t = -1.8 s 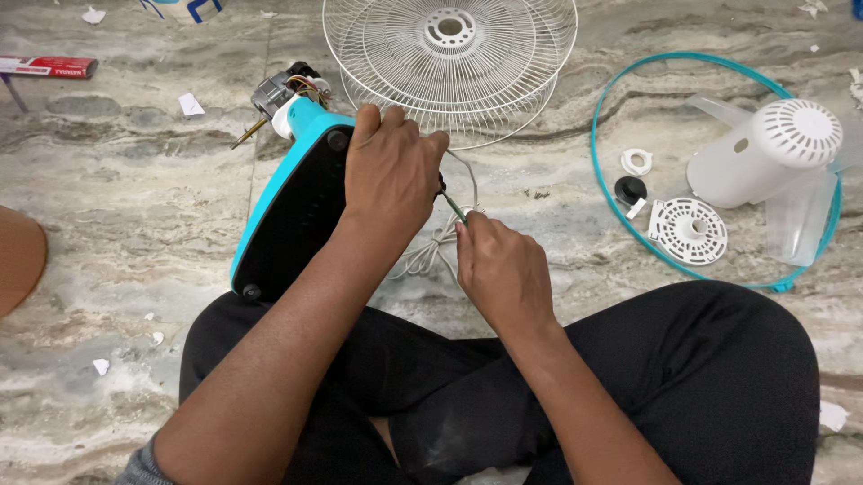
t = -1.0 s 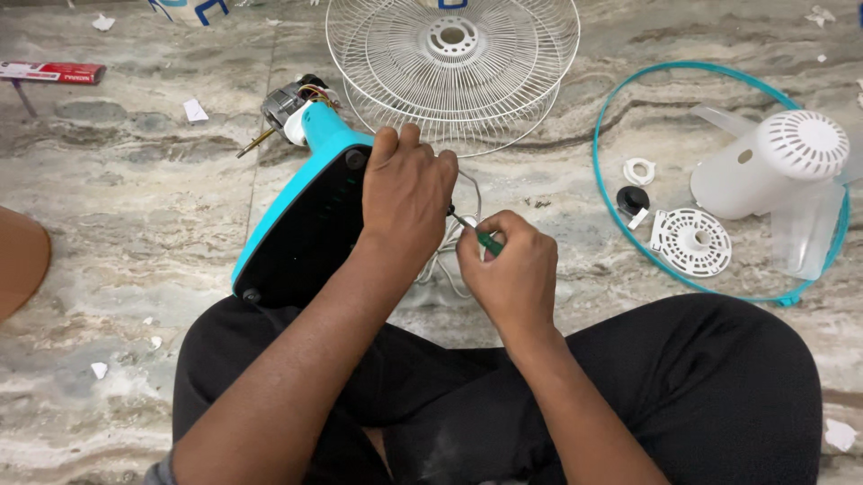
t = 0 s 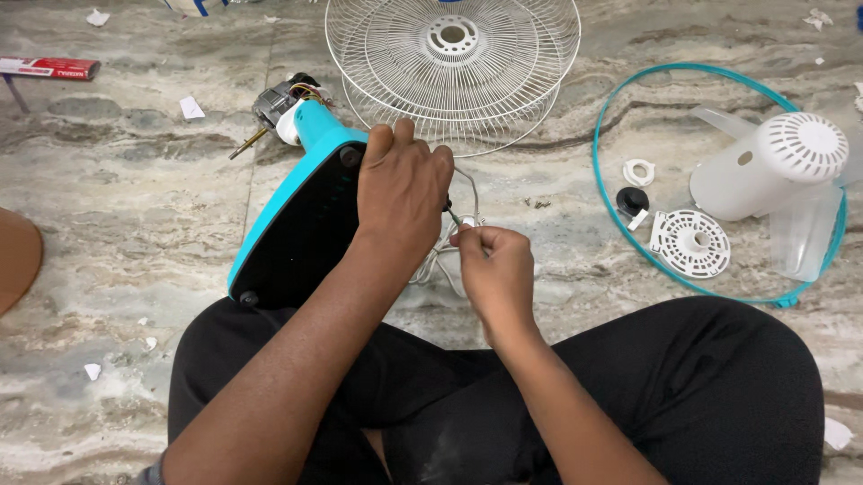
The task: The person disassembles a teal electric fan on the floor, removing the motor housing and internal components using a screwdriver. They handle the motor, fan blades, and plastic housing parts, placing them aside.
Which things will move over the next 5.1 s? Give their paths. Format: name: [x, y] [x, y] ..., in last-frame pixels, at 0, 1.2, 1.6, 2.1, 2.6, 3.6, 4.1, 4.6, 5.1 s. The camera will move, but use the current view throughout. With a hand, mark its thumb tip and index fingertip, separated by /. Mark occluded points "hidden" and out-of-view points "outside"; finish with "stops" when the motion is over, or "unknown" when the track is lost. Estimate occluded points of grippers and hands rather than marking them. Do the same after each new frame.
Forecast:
teal fan stand with motor: [307, 183] [309, 182] [307, 183] [307, 181] [308, 173] [359, 175] [365, 168] [372, 167] [344, 148]
green-handled screwdriver: [460, 225] [464, 235] [457, 222] [458, 237] [455, 228] [414, 237] [412, 213] [421, 208] [437, 210]
left hand: [427, 185]/[429, 180] [426, 181]/[425, 183] [427, 178]/[425, 181] [430, 178]/[425, 179] [431, 200]/[426, 175] [375, 109]/[370, 104] [304, 124]/[316, 141] [337, 121]/[332, 122] [288, 84]/[261, 74]
right hand: [463, 224]/[454, 243] [458, 236]/[465, 237] [457, 224]/[456, 230] [456, 233]/[449, 243] [430, 232]/[437, 227] [368, 231]/[412, 202] [352, 207]/[407, 188] [356, 207]/[412, 188] [392, 211]/[405, 202]

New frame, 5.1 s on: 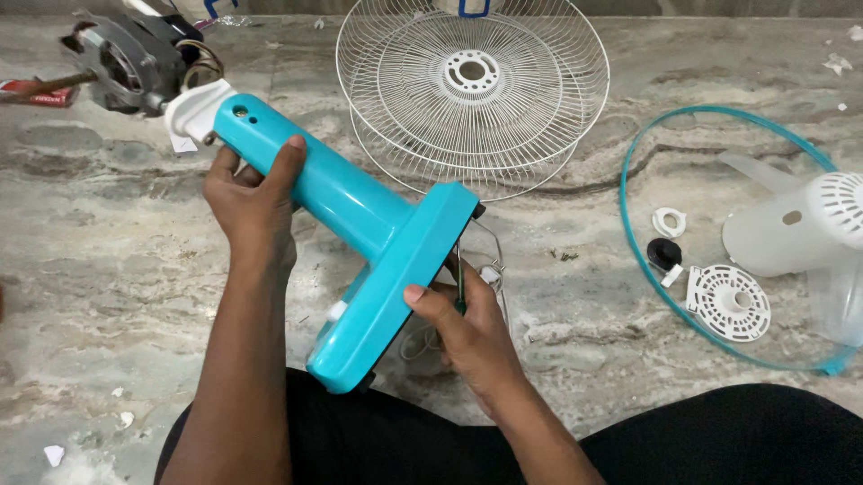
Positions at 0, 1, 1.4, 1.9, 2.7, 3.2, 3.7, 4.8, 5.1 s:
teal fan stand with motor: [357, 213] [366, 219] [390, 212] [408, 219] [407, 223] [427, 244] [438, 252] [441, 243] [442, 236]
green-handled screwdriver: [460, 283] [510, 246] [529, 238] [507, 249] [477, 263] [508, 289] [545, 222] [519, 205] [512, 208]
bundled white power cord: [485, 286] [535, 220] [559, 229] [629, 335] stops
left hand: [297, 144]/[266, 129] [339, 161]/[290, 127] [390, 168]/[333, 136] [432, 191]/[391, 187] [406, 223]/[427, 198] [485, 253]/[476, 228] [454, 265]/[443, 213] [420, 290]/[379, 105] [417, 249]/[401, 89]
right hand: [413, 290]/[421, 268] [520, 267]/[513, 243] [523, 261]/[536, 238] [506, 269]/[512, 252] [441, 255]/[453, 189] [444, 284]/[473, 206] [470, 300]/[525, 130] [451, 266]/[495, 138] [447, 252]/[493, 138]

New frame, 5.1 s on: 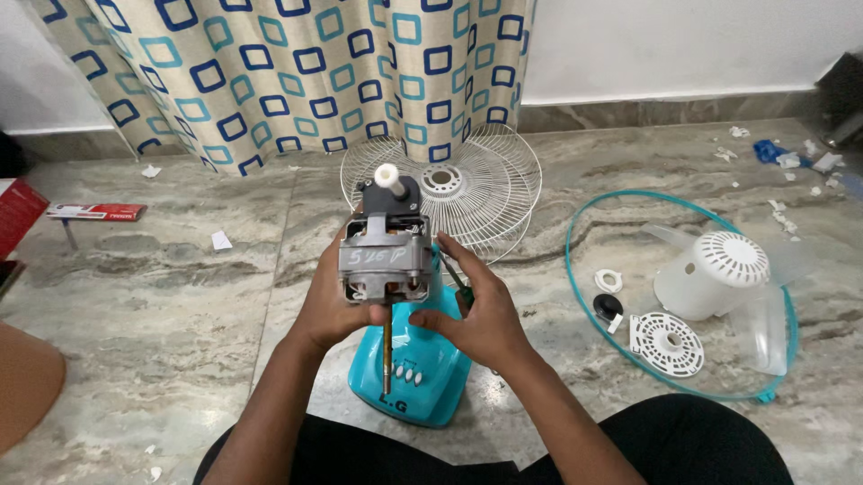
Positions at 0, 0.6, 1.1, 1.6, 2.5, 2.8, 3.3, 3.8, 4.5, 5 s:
teal fan stand with motor: [405, 310] [417, 283] [416, 294] [412, 295] [412, 305] [412, 304] [415, 301] [412, 304] [416, 302] [371, 297]
green-handled screwdriver: [460, 287] [471, 283] [485, 283] [480, 287] [460, 295] [485, 269] [461, 223] [458, 232] [471, 222] hidden
left hand: [378, 317]/[374, 208] [413, 212]/[411, 187] [400, 264]/[390, 214] [399, 277]/[401, 245] [399, 283]/[406, 277] [409, 315]/[392, 259] [390, 363]/[349, 358] [392, 362]/[347, 366] [391, 361]/[344, 364] [283, 306]/[238, 270]
right hand: [411, 323]/[443, 236] [417, 296]/[445, 233] [442, 290]/[458, 240] [444, 292]/[452, 258] [426, 298]/[431, 262] [434, 276]/[475, 205] [394, 250]/[430, 149] [382, 243]/[426, 178] [391, 227]/[446, 173] [536, 225]/[543, 229]

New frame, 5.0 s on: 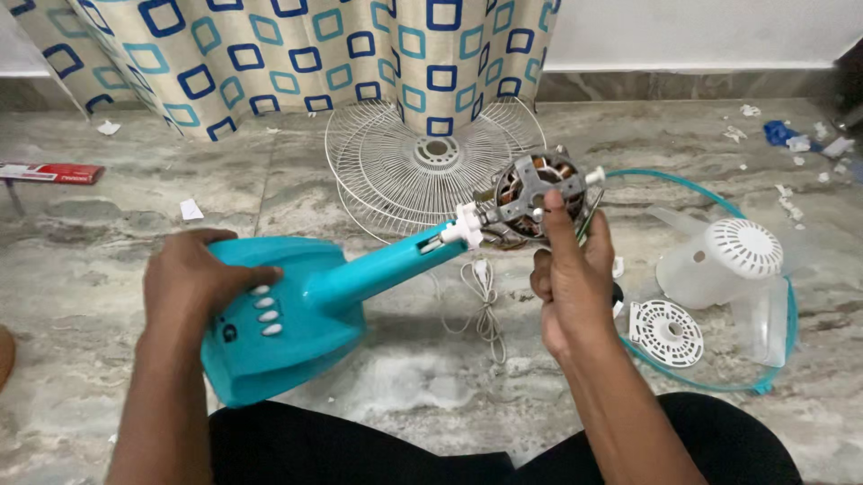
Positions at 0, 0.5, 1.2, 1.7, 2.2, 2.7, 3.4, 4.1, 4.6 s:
teal fan stand with motor: [371, 273] [318, 330] [320, 335] [311, 335] [300, 330] [283, 336] [295, 336] [305, 340] [297, 333]
green-handled screwdriver: hidden hidden [496, 343] [495, 346] [507, 335] hidden hidden [484, 311] [485, 310]
left hand: [275, 281]/[226, 242] [230, 276]/[213, 234] [250, 249]/[238, 224] [396, 369]/[399, 325] [399, 348]/[406, 315] [388, 345]/[395, 307] [395, 363]/[404, 322] [400, 365]/[405, 332] [388, 364]/[396, 319]
right hand: [552, 201]/[556, 206] [477, 314]/[475, 332] [468, 321]/[463, 338] [468, 330]/[471, 353] [471, 363]/[504, 306] [450, 348]/[474, 295] [485, 375]/[496, 318] [487, 377]/[489, 313] [485, 383]/[482, 303]

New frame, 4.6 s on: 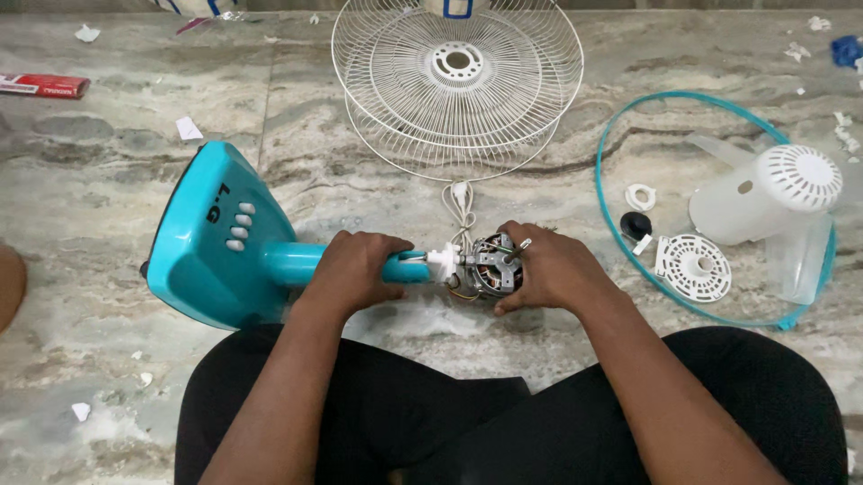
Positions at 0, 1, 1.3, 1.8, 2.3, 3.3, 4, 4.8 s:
green-handled screwdriver: [504, 242] [504, 256] [504, 257] [549, 220] [521, 235] [453, 220] [335, 171] [544, 234]
bundled white power cord: [461, 212] [461, 212] [461, 212] [461, 212] [461, 212] [448, 210] [302, 176] [324, 170]
left hand: [401, 297]/[409, 250] [399, 300]/[417, 269] [399, 303]/[417, 271] [404, 307]/[418, 270] [403, 308]/[418, 279] [412, 313]/[440, 281] [418, 307]/[431, 277] [419, 300]/[426, 272]
right hand: [502, 317]/[502, 235] [516, 316]/[491, 263] [515, 320]/[488, 262] [534, 244]/[540, 214] [516, 252]/[515, 236] [440, 247]/[464, 219] [318, 181]/[317, 167] [506, 258]/[513, 237]

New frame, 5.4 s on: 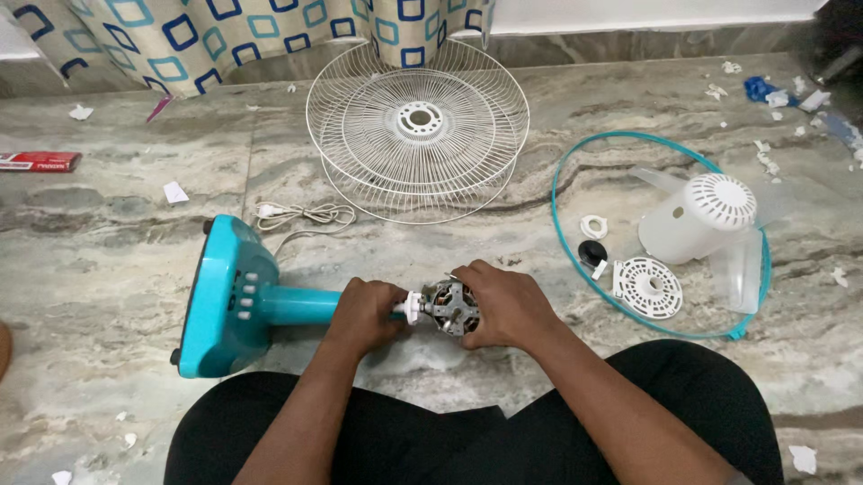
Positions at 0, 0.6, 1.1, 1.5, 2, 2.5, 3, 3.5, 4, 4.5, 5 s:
green-handled screwdriver: [457, 280] [472, 266] [481, 275] [480, 272] [482, 274] [486, 274] [483, 267] [476, 270] [504, 266] [506, 284] [517, 298]
left hand: [405, 328]/[408, 308] [411, 320]/[411, 293] [410, 323]/[413, 291] [435, 338]/[438, 263] [442, 328]/[444, 273] [407, 328]/[417, 273] [423, 340]/[422, 251] [455, 338]/[445, 262] [451, 333]/[441, 264] stops
right hand: [469, 347]/[457, 274] [478, 337]/[469, 261] [484, 338]/[471, 272] [480, 332]/[468, 269] [479, 330]/[466, 273] [480, 326]/[472, 275] [475, 320]/[468, 280] [469, 319]/[461, 282] [496, 284]/[491, 269] [521, 292]/[515, 284] [518, 287]/[515, 273]

